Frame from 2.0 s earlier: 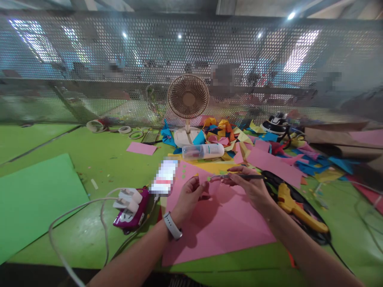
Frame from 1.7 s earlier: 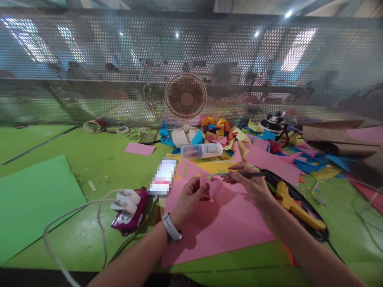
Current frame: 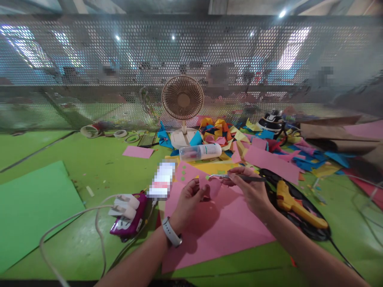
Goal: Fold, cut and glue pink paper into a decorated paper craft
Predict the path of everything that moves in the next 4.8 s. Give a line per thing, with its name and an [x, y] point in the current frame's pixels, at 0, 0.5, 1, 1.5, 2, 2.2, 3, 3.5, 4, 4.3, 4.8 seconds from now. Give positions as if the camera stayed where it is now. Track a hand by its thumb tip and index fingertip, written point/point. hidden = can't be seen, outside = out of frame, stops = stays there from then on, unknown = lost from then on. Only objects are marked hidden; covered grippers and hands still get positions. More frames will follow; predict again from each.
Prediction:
metal tweezers: [236, 178] [237, 179] [237, 180] [234, 181] [232, 183] [232, 182] [235, 178] [235, 178] [236, 178] [236, 179] [249, 178]
left hand: [209, 186]/[209, 187] [210, 186]/[208, 187] [206, 184]/[204, 189] [203, 182]/[200, 191] [203, 182]/[200, 192] [203, 182]/[199, 192] [206, 184]/[204, 189] [204, 184]/[203, 190] [204, 185]/[201, 187] [205, 184]/[203, 189] [208, 185]/[207, 194]
right hand: [231, 174]/[231, 171] [230, 174]/[231, 172] [230, 176]/[230, 174] [226, 179]/[227, 176] [224, 179]/[225, 176] [224, 179]/[226, 175] [230, 175]/[233, 173] [230, 175]/[232, 173] [229, 175]/[231, 174] [228, 175]/[231, 175] [236, 171]/[230, 168]

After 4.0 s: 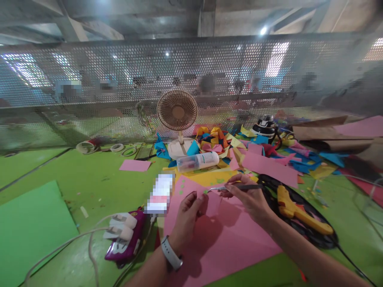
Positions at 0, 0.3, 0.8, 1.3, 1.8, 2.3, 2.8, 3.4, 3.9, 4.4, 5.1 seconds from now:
metal tweezers: [235, 187] [235, 188] [248, 187] [230, 189] [228, 172] [206, 150] [219, 131] [311, 102] hidden hidden [297, 117]
white bottle with clear cap: [198, 162] [198, 162] [198, 162] [198, 162] [198, 162] [195, 160] [202, 148] [285, 137] hidden hidden [290, 139]
left hand: [204, 197]/[201, 199] [205, 196]/[204, 201] [208, 197]/[207, 206] [214, 201]/[215, 209] [209, 198]/[210, 208] [207, 197]/[207, 206] [206, 196]/[206, 207] [208, 195]/[207, 205] [208, 194]/[203, 201] stops
right hand: [228, 185]/[230, 183] [227, 185]/[230, 184] [234, 180]/[229, 177] [216, 199]/[215, 189] [215, 178]/[214, 168] [206, 168]/[198, 152] [219, 155]/[209, 135] [289, 128]/[289, 106] unknown

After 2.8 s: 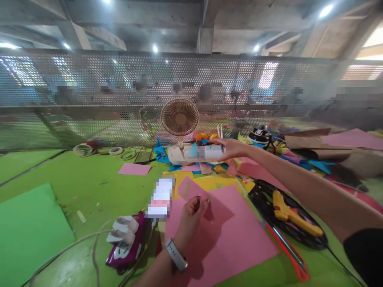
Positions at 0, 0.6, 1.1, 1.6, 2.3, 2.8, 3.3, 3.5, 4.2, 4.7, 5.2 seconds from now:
metal tweezers: [221, 138] [301, 115] hidden hidden [290, 128] [279, 128] [287, 121] [297, 123] [299, 122] [286, 191] [295, 285]
white bottle with clear cap: [203, 153] [280, 146] hidden hidden [284, 147] [283, 148] [287, 146] [288, 145] [285, 143] [288, 146] [288, 146]
left hand: [209, 199]/[208, 210] [210, 198]/[209, 209] [210, 197]/[205, 204] [210, 197]/[206, 203] [210, 197]/[207, 205] [209, 196]/[205, 205] [210, 196]/[207, 203] [210, 196]/[207, 205] [210, 195]/[208, 205] [210, 196]/[207, 205] [207, 199]/[203, 201]
right hand: [220, 161]/[211, 141] [283, 137]/[283, 117] unknown

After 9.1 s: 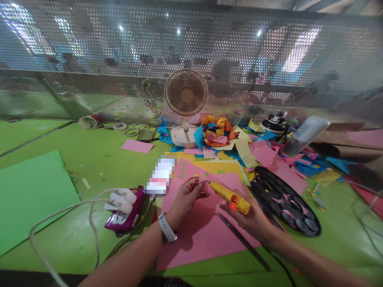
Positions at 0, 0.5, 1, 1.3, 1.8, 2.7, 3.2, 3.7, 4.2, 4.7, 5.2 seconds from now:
metal tweezers: [242, 238] [242, 238] [242, 238] [242, 238] [244, 236] [231, 179] [236, 172] [303, 170] [242, 177] [239, 164] [231, 168]
small pink paper with green decorations: [194, 173] [195, 173] [190, 173] [190, 174] [187, 173] [184, 172] [188, 171] stops
yellow hot glue gun: [231, 198] [230, 198] [283, 192] [284, 200] [288, 204] stops
left hand: [206, 183]/[206, 187] [208, 184]/[207, 188] [200, 178]/[195, 184] [201, 179]/[195, 183] [196, 177]/[193, 181] [194, 176]/[191, 180] [196, 177]/[195, 178] stops
right hand: [223, 207]/[223, 201] [222, 207]/[221, 198] [272, 202]/[280, 194] [286, 206]/[287, 199] [241, 232]/[245, 233] [229, 179]/[229, 178] [223, 170]/[218, 164] [302, 150]/[295, 171] [232, 173]/[234, 184] [229, 163]/[229, 165] [220, 169]/[218, 170]

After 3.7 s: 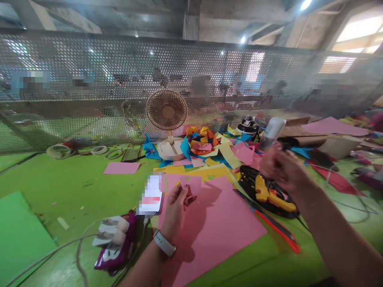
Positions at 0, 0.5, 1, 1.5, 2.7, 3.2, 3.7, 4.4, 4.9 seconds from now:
metal tweezers: [272, 163] [230, 179] [226, 168] [220, 173] [226, 172] [217, 190] [221, 186] [222, 179] [224, 178]
left hand: [189, 188]/[188, 190] [188, 188]/[187, 189] [189, 187]/[188, 187] [190, 186]/[188, 187] [193, 190]/[189, 195] [195, 191]/[189, 195] [199, 193]/[189, 195] stops
right hand: [268, 148]/[267, 165] [221, 177]/[226, 187] [217, 168]/[218, 171] [211, 176]/[210, 177] [217, 173]/[215, 174] [209, 193]/[205, 191] [212, 189]/[208, 186] [216, 179]/[214, 181] [219, 179]/[217, 180]

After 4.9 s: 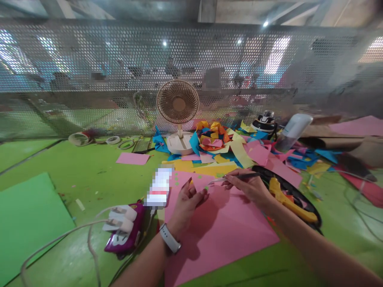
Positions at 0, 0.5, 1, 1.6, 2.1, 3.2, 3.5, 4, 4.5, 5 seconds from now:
left hand: [206, 191]/[197, 180] [209, 192]/[197, 194] [210, 192]/[197, 192] [209, 191]/[197, 189] [210, 191]/[197, 190] [210, 192]/[201, 188] [211, 195]/[202, 190] [214, 197]/[209, 190] stops

